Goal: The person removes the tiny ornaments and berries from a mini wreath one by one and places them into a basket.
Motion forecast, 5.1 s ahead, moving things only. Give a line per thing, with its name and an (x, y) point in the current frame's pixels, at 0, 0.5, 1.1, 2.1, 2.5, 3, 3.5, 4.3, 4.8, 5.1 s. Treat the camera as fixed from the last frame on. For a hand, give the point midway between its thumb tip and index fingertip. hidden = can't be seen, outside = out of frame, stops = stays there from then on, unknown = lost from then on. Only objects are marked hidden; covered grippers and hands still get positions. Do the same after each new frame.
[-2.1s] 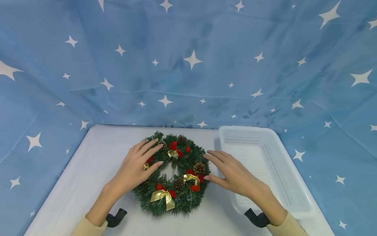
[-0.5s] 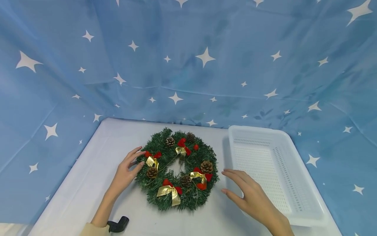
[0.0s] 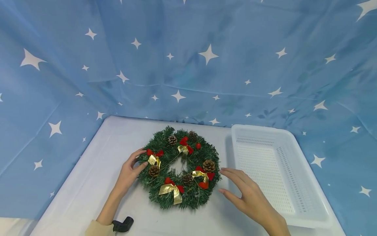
right hand: (222, 182) (214, 181) (211, 175) (209, 168) (208, 166) (208, 166) (208, 166) (208, 164) stops

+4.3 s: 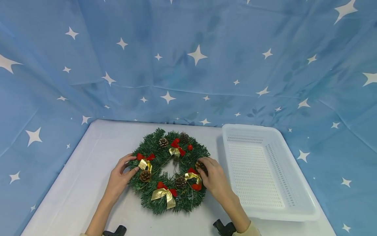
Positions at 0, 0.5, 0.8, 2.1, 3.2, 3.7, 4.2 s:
brown pine cone: (200, 167) (201, 166) (202, 165) (212, 164) (225, 151) (231, 145) (237, 140)
right hand: (201, 166) (201, 165) (203, 165) (211, 165) (225, 152) (231, 146) (239, 140)

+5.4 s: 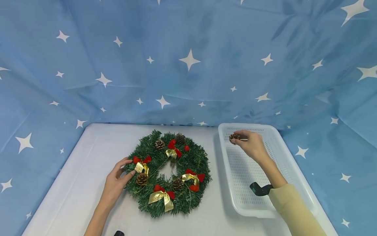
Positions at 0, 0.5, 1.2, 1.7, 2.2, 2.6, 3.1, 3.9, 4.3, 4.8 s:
brown pine cone: (234, 138) (232, 141) (230, 145) stops
right hand: (236, 137) (234, 140) (232, 142) (230, 144) (231, 145) (232, 145) (235, 143) (235, 139) (233, 139) (230, 138)

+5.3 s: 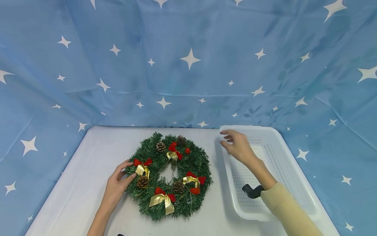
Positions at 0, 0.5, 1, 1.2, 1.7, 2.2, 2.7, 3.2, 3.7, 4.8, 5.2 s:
right hand: (223, 138) (215, 138) (208, 137) (206, 138) (200, 137) (191, 136) (186, 138) (182, 140) (180, 140) (185, 138) (185, 136)

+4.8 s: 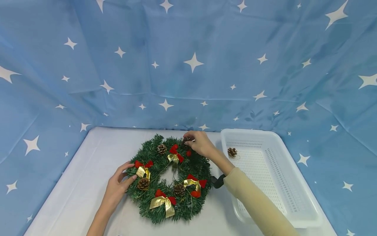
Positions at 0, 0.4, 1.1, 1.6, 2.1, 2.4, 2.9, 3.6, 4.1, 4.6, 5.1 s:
white-tipped dark pine cone: (188, 140) (189, 140) (191, 138) (196, 137) (202, 137) (205, 137) (214, 137) (230, 137) (238, 138) (243, 141) (244, 143)
right hand: (187, 140) (187, 138) (192, 134) (197, 133) (205, 133) (208, 133) (218, 132) (237, 133) (244, 134) (249, 137) (250, 139)

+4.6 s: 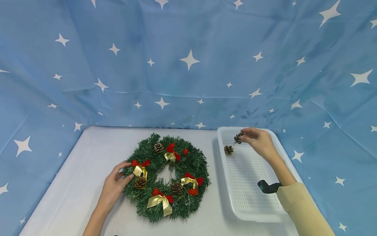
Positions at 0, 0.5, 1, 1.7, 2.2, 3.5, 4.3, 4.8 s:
white-tipped dark pine cone: (239, 138) (241, 141) (240, 143) (239, 147) stops
right hand: (245, 134) (246, 137) (245, 140) (243, 143) (242, 146) (244, 145) (240, 147) (237, 149)

